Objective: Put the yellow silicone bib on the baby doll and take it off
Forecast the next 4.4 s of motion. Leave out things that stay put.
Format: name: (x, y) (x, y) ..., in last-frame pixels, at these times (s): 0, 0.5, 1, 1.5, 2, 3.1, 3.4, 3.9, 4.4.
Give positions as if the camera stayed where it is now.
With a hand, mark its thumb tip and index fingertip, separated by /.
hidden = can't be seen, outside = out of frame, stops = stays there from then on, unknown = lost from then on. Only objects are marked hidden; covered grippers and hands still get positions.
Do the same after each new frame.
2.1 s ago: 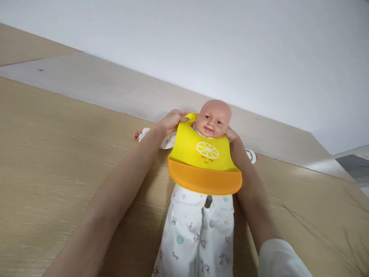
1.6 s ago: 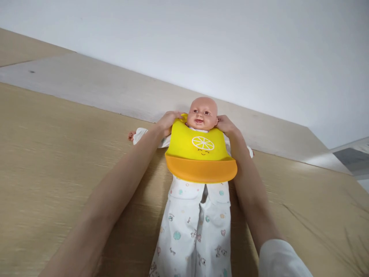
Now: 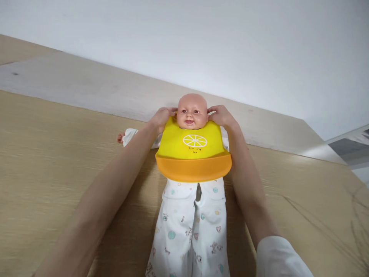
left hand: (178, 118)/(185, 112) (180, 119)/(187, 113) (182, 120)/(187, 113) (179, 124)/(184, 116) (177, 125)/(181, 124) (179, 123)/(180, 118) (178, 120)/(178, 117) (174, 141)/(175, 142) (174, 172)/(168, 157)
right hand: (209, 119)/(204, 115) (206, 124)/(201, 122) (204, 126)/(201, 125) (204, 129)/(200, 128) (208, 125)/(198, 122) (205, 124)/(200, 126) (207, 127)/(203, 125) (230, 162)/(221, 150) (228, 175)/(225, 164)

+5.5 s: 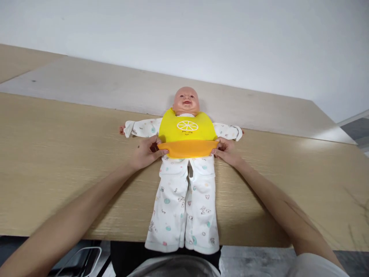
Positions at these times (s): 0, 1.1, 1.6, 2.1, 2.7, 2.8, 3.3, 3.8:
left hand: (169, 151)/(158, 150) (167, 159)/(160, 147) (168, 156)/(160, 147) (168, 152)/(162, 146) stops

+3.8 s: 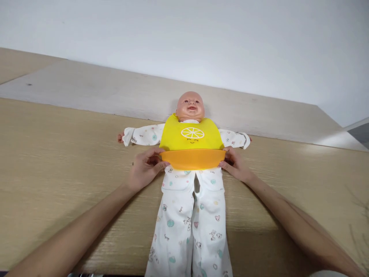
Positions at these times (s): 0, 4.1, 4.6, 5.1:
yellow silicone bib: (192, 142) (200, 254) (200, 252) (200, 248)
baby doll in white pajamas: (192, 172) hidden (202, 241) (200, 242)
left hand: (171, 162)/(166, 154) (195, 180)/(184, 142) (192, 185)/(190, 147) (190, 177)/(192, 149)

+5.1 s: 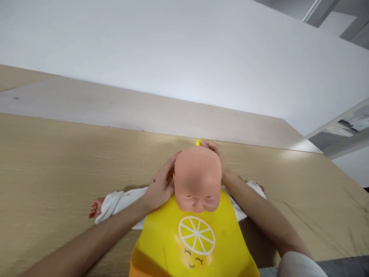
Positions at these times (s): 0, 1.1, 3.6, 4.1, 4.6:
yellow silicone bib: (194, 249) (193, 240) (292, 191) stops
baby doll in white pajamas: (195, 246) (192, 255) outside outside (204, 263)
left hand: (183, 177)/(184, 153) (174, 175)/(178, 158) unknown

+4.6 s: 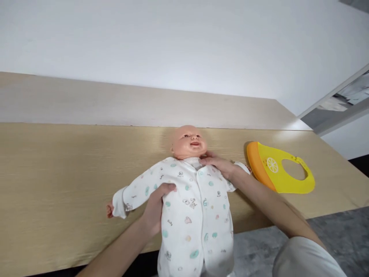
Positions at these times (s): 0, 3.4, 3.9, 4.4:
baby doll in white pajamas: (197, 235) (175, 146) (175, 143) (181, 139)
left hand: (179, 188)/(180, 189) (160, 120)/(158, 122) (160, 120)/(160, 123) (161, 121)/(163, 122)

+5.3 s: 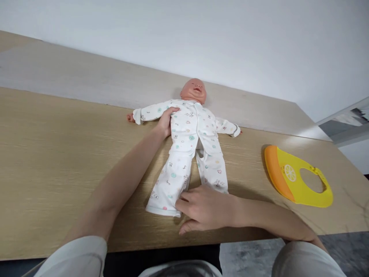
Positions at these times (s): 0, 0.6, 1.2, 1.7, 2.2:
right hand: (176, 237)/(182, 210) (175, 231)/(177, 228) (173, 213)/(170, 204) (185, 200)/(183, 203) (174, 209)/(170, 204)

